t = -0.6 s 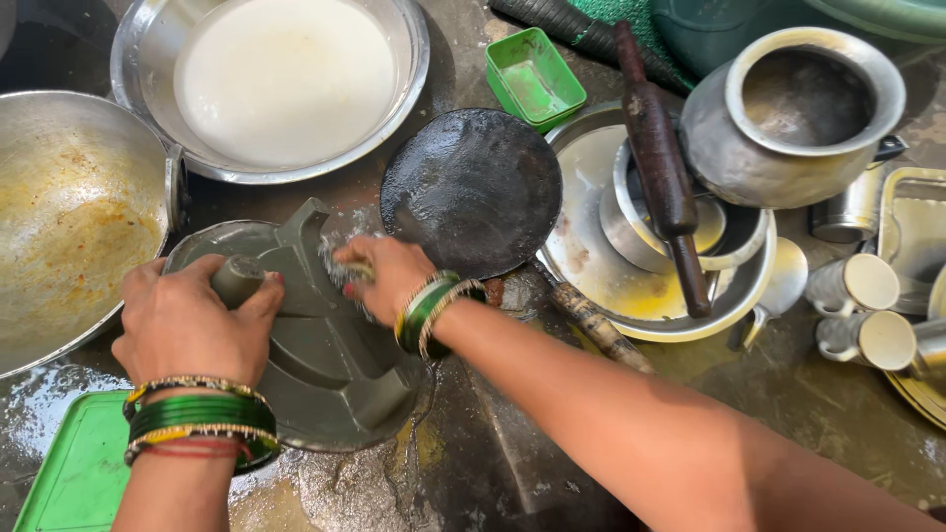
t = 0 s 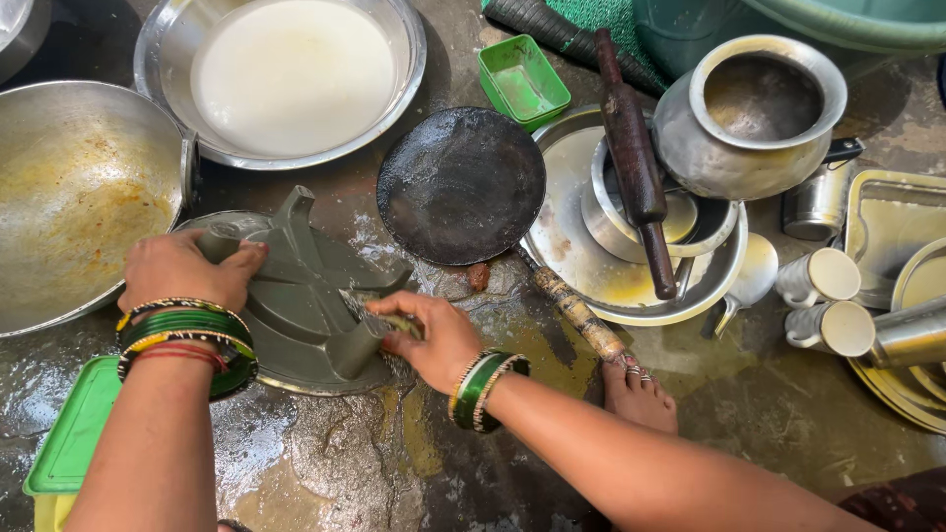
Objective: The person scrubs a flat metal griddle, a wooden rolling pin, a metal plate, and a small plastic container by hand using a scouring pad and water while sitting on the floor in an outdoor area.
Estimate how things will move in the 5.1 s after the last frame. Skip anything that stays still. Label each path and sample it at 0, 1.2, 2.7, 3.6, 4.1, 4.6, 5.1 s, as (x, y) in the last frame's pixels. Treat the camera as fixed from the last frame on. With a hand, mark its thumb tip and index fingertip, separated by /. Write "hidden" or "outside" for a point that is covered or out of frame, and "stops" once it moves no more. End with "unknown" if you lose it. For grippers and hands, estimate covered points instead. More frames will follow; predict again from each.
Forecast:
round rolling board with grey legged underside: (296, 303) (312, 271) (424, 300) (228, 349) (215, 381) (247, 369) (238, 360)
steel wool scouring pad: (370, 313) (403, 316) (454, 286) (234, 308) (230, 315) (281, 293) (300, 309)
left hand: (262, 253)/(211, 248) (289, 212)/(235, 191) (438, 370)/(411, 227) (231, 353)/(201, 333) (171, 373)/(145, 370) (194, 343)/(163, 333) (189, 330)/(156, 318)
right hand: (386, 342)/(369, 311) (393, 329)/(386, 318) (444, 218)/(423, 246) (236, 331)/(240, 290) (248, 332)/(244, 299) (290, 287)/(269, 263) (321, 331)/(302, 298)

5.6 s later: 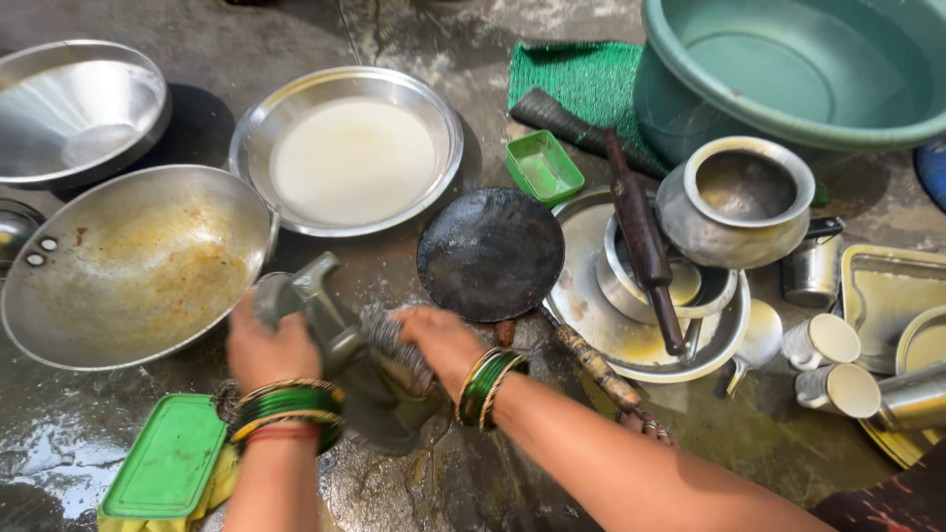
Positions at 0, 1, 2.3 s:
round rolling board with grey legged underside: (343, 355) (446, 357) hidden
steel wool scouring pad: (389, 337) hidden (487, 223)
left hand: (297, 317)/(261, 290) (412, 381)/(438, 382) unknown
right hand: (400, 324)/(381, 310) (474, 369)/(512, 366) (481, 246)/(485, 227)

